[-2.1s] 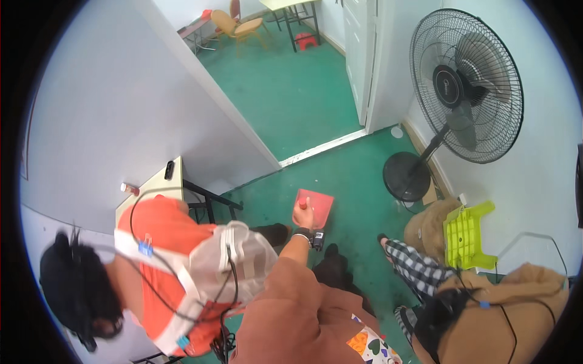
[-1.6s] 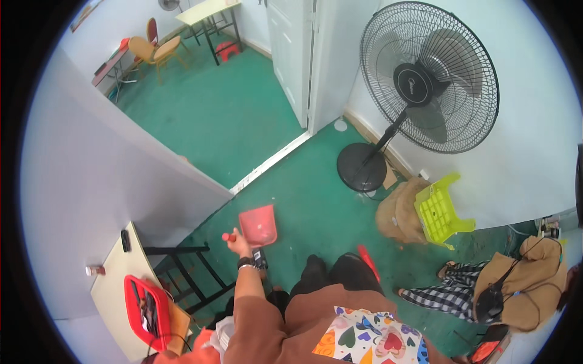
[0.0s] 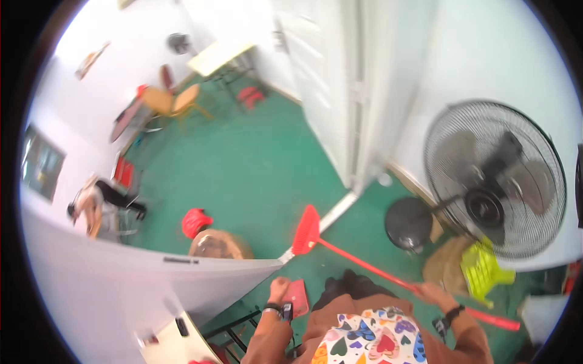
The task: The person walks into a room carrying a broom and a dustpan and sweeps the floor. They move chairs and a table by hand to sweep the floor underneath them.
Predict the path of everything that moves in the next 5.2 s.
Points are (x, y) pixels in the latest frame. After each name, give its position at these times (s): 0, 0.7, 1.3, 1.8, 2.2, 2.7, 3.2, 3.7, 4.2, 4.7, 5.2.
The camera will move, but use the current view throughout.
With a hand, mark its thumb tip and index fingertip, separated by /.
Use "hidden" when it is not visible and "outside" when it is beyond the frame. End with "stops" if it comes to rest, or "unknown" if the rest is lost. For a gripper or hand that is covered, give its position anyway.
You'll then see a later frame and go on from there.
red broom: (373, 270) (380, 269) (404, 277) (375, 257) (316, 215) (324, 215) (320, 199) (295, 170) (292, 151) (257, 124) (268, 103)
left hand: (290, 283)/(288, 282) (358, 260)/(362, 258) (360, 265)/(357, 265) (383, 265)/(376, 267) (320, 225)/(319, 222) (356, 231)/(352, 232) (344, 217)/(341, 216) (307, 185)/(306, 184) (323, 169)/(321, 168) (272, 138)/(270, 139) (283, 118)/(283, 117)
right hand: (415, 294)/(413, 288) (406, 290)/(406, 290) (512, 319)/(500, 319) (458, 284)/(449, 299) (381, 233)/(379, 238) (453, 214)/(442, 227) (438, 230)/(433, 245) (362, 164)/(363, 174) (406, 140)/(401, 155) (288, 108)/(286, 112) (282, 71)/(273, 79)

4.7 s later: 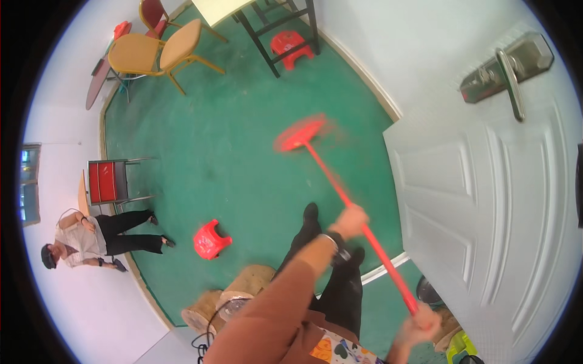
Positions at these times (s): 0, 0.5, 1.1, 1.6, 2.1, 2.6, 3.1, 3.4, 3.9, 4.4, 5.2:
red broom: (351, 207) (386, 178) (312, 83) (336, 59) (227, 79) (238, 44) (157, 70) (135, 91) (110, 132) (103, 139) (88, 139)
left hand: (364, 228)/(361, 224) (403, 227)/(402, 222) (326, 113)/(323, 113) (374, 92)/(371, 91) (257, 95)/(251, 98) (277, 45)/(275, 47) (184, 86)/(183, 89) (164, 107)/(164, 113) (140, 146)/(142, 152) (132, 150)/(135, 154) (112, 136)/(112, 139)
right hand: (431, 313)/(425, 323) (468, 351)/(448, 360) (437, 88)/(424, 116) (501, 34)/(498, 55) (301, 7)/(305, 21) outside outside (134, 11)/(141, 12) (90, 81)/(94, 80) (79, 121)/(81, 117) (67, 142)/(69, 138)

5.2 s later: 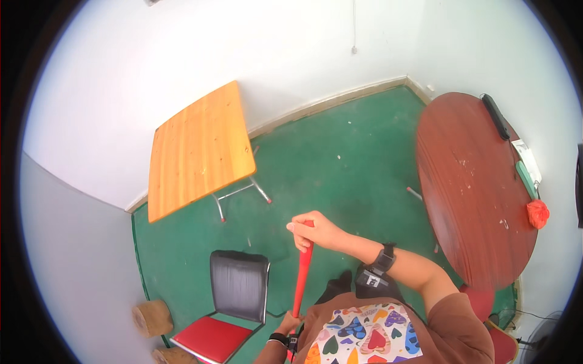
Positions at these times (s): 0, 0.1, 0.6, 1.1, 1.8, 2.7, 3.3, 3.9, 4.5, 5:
red broom: (300, 291) (303, 264) (368, 112) (416, 62) (429, 58) (430, 57) (385, 53) (385, 59) (361, 68) (337, 84)
left hand: (304, 316)/(297, 322) (308, 296)/(300, 303) (356, 160)/(349, 165) (414, 89)/(406, 87) (431, 83)/(426, 82) (428, 59)/(424, 59) (380, 77)/(379, 79) (396, 59)/(396, 60) (373, 66)/(371, 69) (349, 77)/(348, 80)
right hand: (289, 225)/(304, 239) (295, 184)/(308, 197) (404, 34)/(406, 47) (471, 42)/(470, 52) (449, 27)/(450, 36) unknown

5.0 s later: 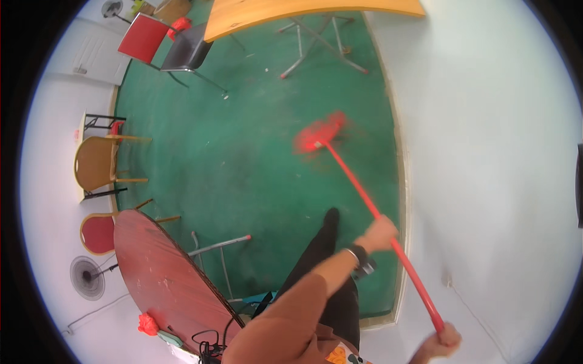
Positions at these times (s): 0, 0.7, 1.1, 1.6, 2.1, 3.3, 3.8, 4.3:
red broom: (373, 211) (350, 197) (235, 134) (292, 118) (231, 171) (250, 208) (262, 232) (260, 183)
left hand: (390, 242)/(386, 238) (392, 233)/(387, 232) (248, 137)/(240, 133) (331, 115)/(327, 117) (252, 135)/(250, 145) (260, 190)/(252, 186) (279, 245)/(275, 240) (264, 162)/(256, 160)
right hand: (454, 334)/(444, 342) (494, 290)/(485, 305) (304, 157)/(308, 152) (428, 63)/(436, 75) outside (229, 42)/(249, 38) (270, 168)/(276, 170) unknown

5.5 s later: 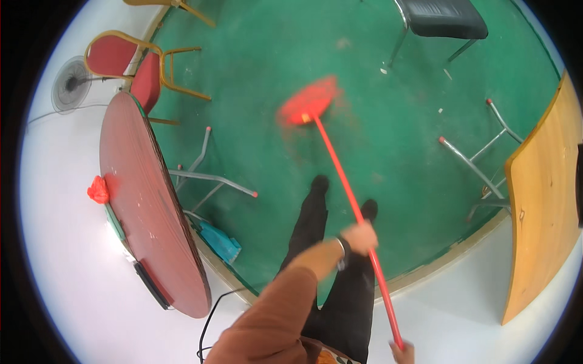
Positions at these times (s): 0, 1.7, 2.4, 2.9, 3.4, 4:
red broom: (353, 205) (335, 110) (390, 215) (413, 191) (445, 150) (429, 143)
chair with red back and black seat: (442, 16) (442, 16) (442, 16) (442, 16) (442, 16) outside
left hand: (368, 244)/(366, 242) (338, 151)/(336, 148) (370, 267)/(368, 266) (379, 257)/(379, 256) outside unknown
right hand: (392, 343)/(394, 345) (333, 287)/(342, 290) (309, 361)/outside (312, 351)/(310, 354) (350, 299)/(347, 300) (305, 278)/(299, 287)

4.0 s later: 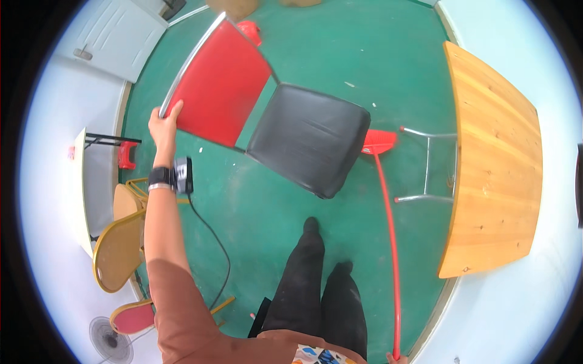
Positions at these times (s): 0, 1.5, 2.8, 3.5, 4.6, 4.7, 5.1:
red broom: (392, 227) (170, 125) (301, 238) (354, 308) (397, 183) (399, 139) (448, 122)
chair with red back and black seat: (278, 123) (333, 233) (356, 306) (355, 301) stops
left hand: (181, 103)/(170, 111) (115, 60)/(127, 103) (306, 252)/(301, 245) (342, 332)/(339, 328) (379, 206)/(380, 202) (381, 163)/(380, 158) (422, 160)/(421, 158)
right hand: (388, 355)/(390, 358) (306, 343)/(337, 342) outside outside (429, 356)/(420, 349) (447, 305)/(438, 296) (544, 286)/(530, 286)

